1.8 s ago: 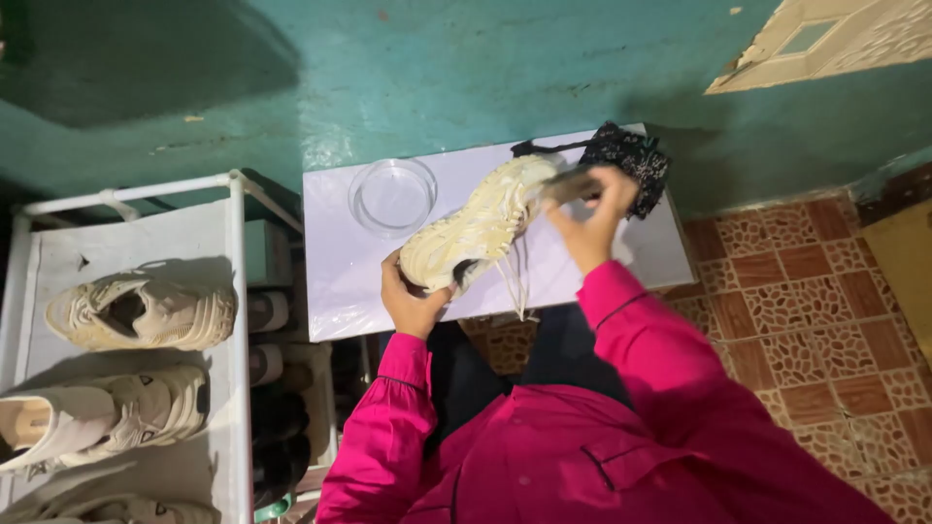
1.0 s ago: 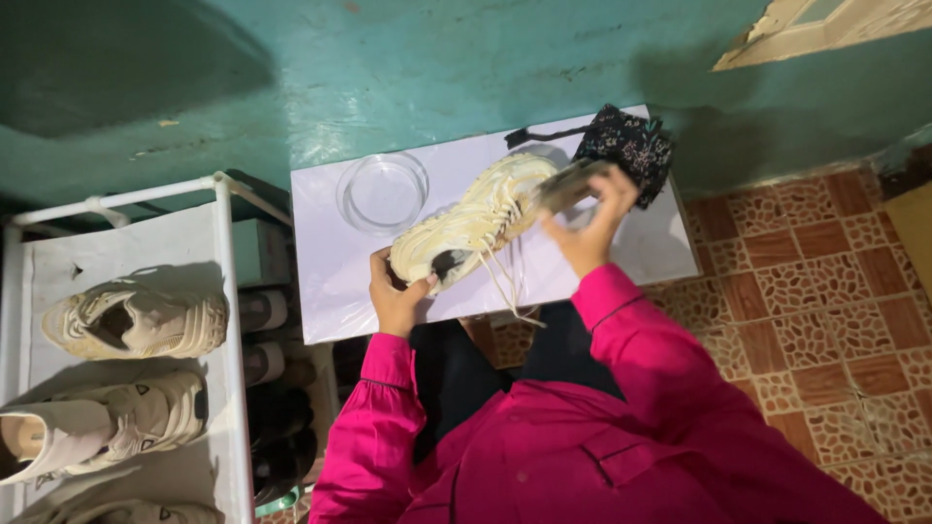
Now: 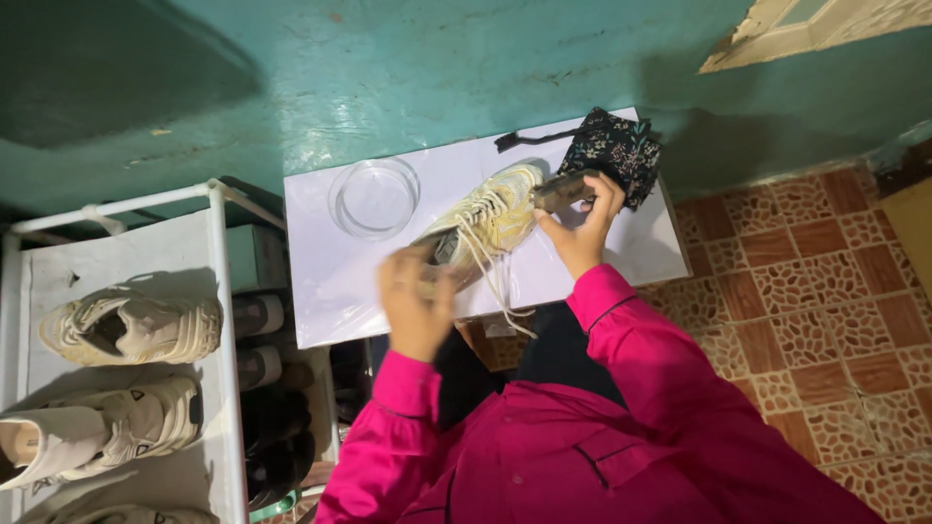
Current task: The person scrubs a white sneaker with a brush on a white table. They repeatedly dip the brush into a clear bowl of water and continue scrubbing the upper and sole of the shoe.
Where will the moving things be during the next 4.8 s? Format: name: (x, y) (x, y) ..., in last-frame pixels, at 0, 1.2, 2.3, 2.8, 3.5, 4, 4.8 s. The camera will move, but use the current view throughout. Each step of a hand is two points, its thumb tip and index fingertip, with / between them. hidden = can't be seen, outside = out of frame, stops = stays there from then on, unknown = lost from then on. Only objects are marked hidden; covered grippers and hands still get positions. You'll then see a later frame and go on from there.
wooden scrub brush: (564, 191) (542, 170) (545, 170) (540, 170) (524, 185) (534, 175) (533, 175)
left hand: (445, 269)/(432, 249) (472, 282)/(472, 249) stops
right hand: (537, 212)/(584, 181) (521, 196)/(539, 165) (524, 194)/(548, 157) (525, 201)/(550, 130) (506, 220)/(522, 149) (508, 208)/(533, 142) (513, 207)/(535, 141)

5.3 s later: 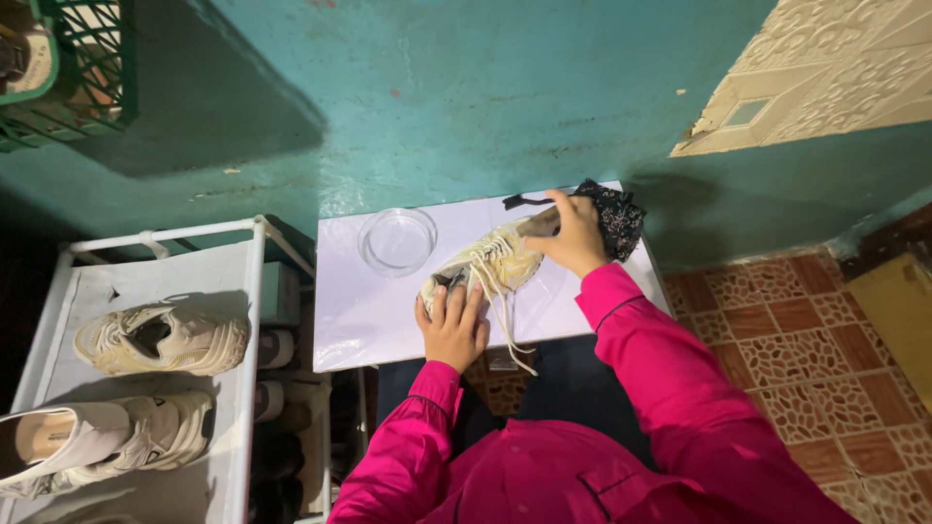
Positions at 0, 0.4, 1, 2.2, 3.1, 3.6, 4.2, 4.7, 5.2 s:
cream-white lace-up sneaker: (486, 266) (486, 267) (488, 267) (485, 267) (485, 265) (485, 263) (482, 278) (456, 279) (487, 282)
wooden scrub brush: (545, 220) (543, 221) (555, 222) (535, 228) (574, 195) (560, 210) (590, 211) (588, 222) (601, 242)
left hand: (479, 318)/(482, 284) (479, 318)/(482, 284) (480, 321)/(482, 288) (481, 321)/(484, 288) (480, 320)/(482, 288) (478, 318)/(480, 287) (455, 316)/(448, 303) (437, 320)/(405, 306) (459, 319)/(455, 308)
right hand: (520, 246)/(546, 197) (522, 248)/(543, 197) (539, 243)/(559, 197) (519, 252)/(537, 203) (567, 194)/(600, 180) (554, 206)/(577, 188) (614, 196)/(596, 207) (604, 218)/(599, 221) (610, 233)/(608, 226)

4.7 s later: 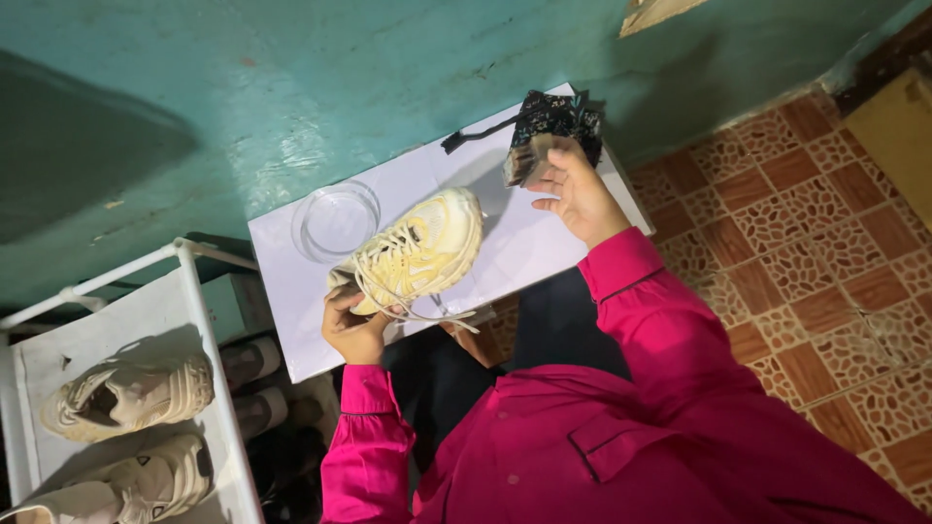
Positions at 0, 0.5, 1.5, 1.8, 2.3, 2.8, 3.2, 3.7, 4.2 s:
cream-white lace-up sneaker: (409, 255) (442, 249) (440, 250) (440, 248) (439, 249) (441, 250) (439, 248) (438, 248) (433, 238)
wooden scrub brush: (533, 157) (555, 173) (531, 182) (532, 186) (526, 185) (528, 185) (522, 184) (511, 183) (493, 183)
left hand: (400, 304)/(362, 299) (426, 293)/(415, 287) (424, 295)/(417, 286) (424, 295)/(418, 286) (425, 294)/(419, 285) (425, 295)/(420, 287) (426, 293)/(422, 285) (430, 293)/(422, 287) (431, 282)/(426, 278)
right hand: (549, 150)/(546, 151) (561, 164)/(560, 152) (523, 200)/(526, 163) (525, 201)/(527, 166) (523, 202)/(520, 166) (522, 205)/(521, 166) (519, 202)/(514, 165) (509, 202)/(503, 164) (510, 197)/(487, 174)

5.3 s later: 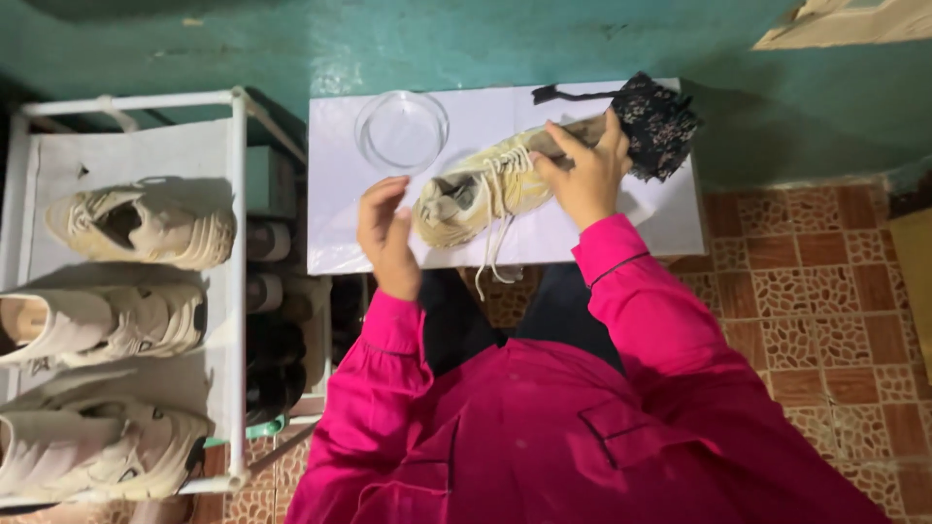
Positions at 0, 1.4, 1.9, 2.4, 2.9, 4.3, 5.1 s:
wooden scrub brush: (574, 137) (585, 137) (592, 148) (568, 158) (555, 166) (561, 175) (576, 171)
left hand: (405, 207)/(400, 188) (491, 222)/(494, 206) (490, 226)/(493, 227) (493, 227)/(489, 229) (491, 224)/(495, 205) stops
right hand: (534, 158)/(547, 127) (564, 162)/(593, 119) (570, 174)/(605, 127) (544, 187)/(580, 131) (533, 194)/(563, 143) (544, 208)/(570, 152) (556, 196)/(585, 146)

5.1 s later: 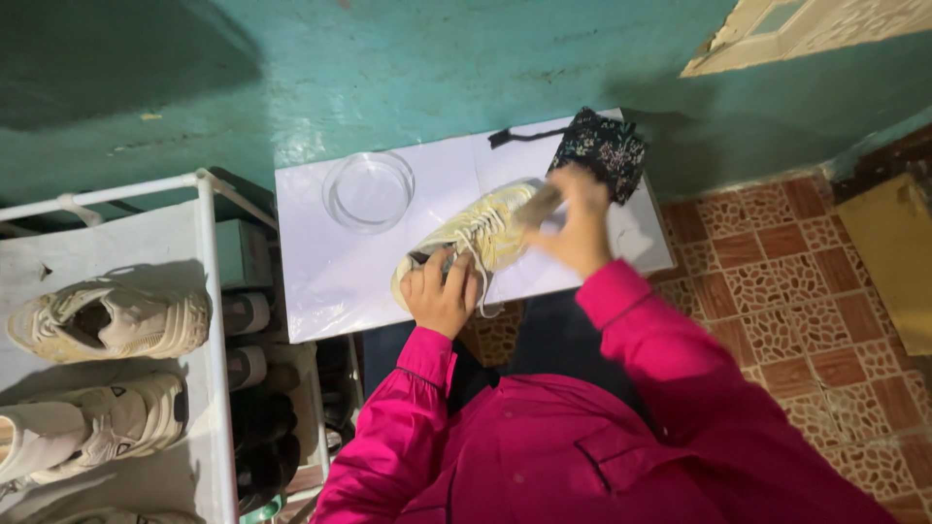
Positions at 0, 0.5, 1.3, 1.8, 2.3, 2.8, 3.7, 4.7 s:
wooden scrub brush: (540, 205) (547, 201) (531, 206) (543, 207) (548, 195) (553, 195) (541, 210) (529, 221)
right hand: (525, 230)/(545, 182) (535, 228)/(563, 173) (518, 241)/(537, 180) (526, 234)/(555, 182) (532, 223)/(561, 171) (538, 213)/(574, 170) (528, 234)/(558, 184) (504, 248)/(524, 206)

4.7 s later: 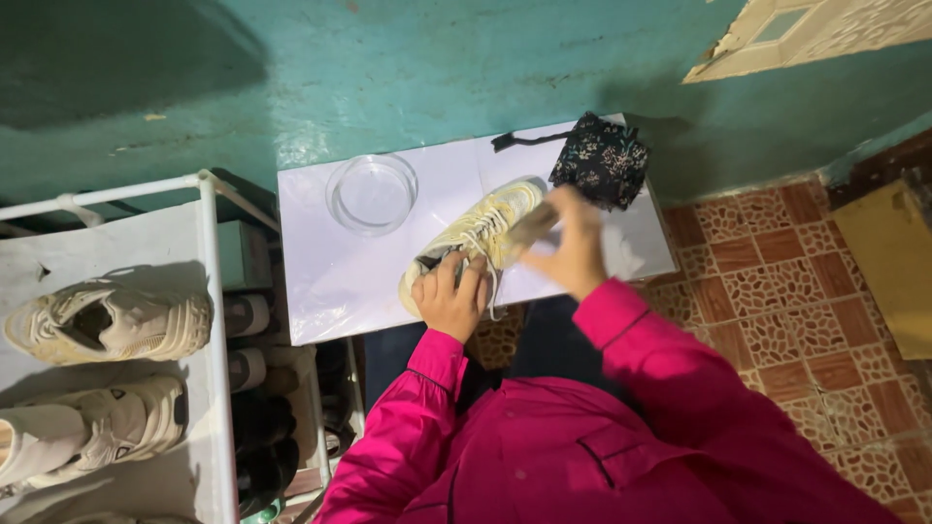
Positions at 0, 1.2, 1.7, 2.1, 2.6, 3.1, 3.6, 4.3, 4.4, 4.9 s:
wooden scrub brush: (534, 224) (560, 167) (559, 200) (603, 168) (541, 223) (526, 244) (586, 196) (519, 244) (536, 229) (525, 238)
right hand: (509, 251)/(530, 210) (544, 187)/(571, 137) (540, 225)/(576, 173) (583, 192)/(631, 144) (525, 249)/(548, 204) (515, 279)/(533, 229) (557, 220)/(598, 183) (507, 275)/(527, 228) (515, 249)/(537, 210) (514, 260)/(539, 212)

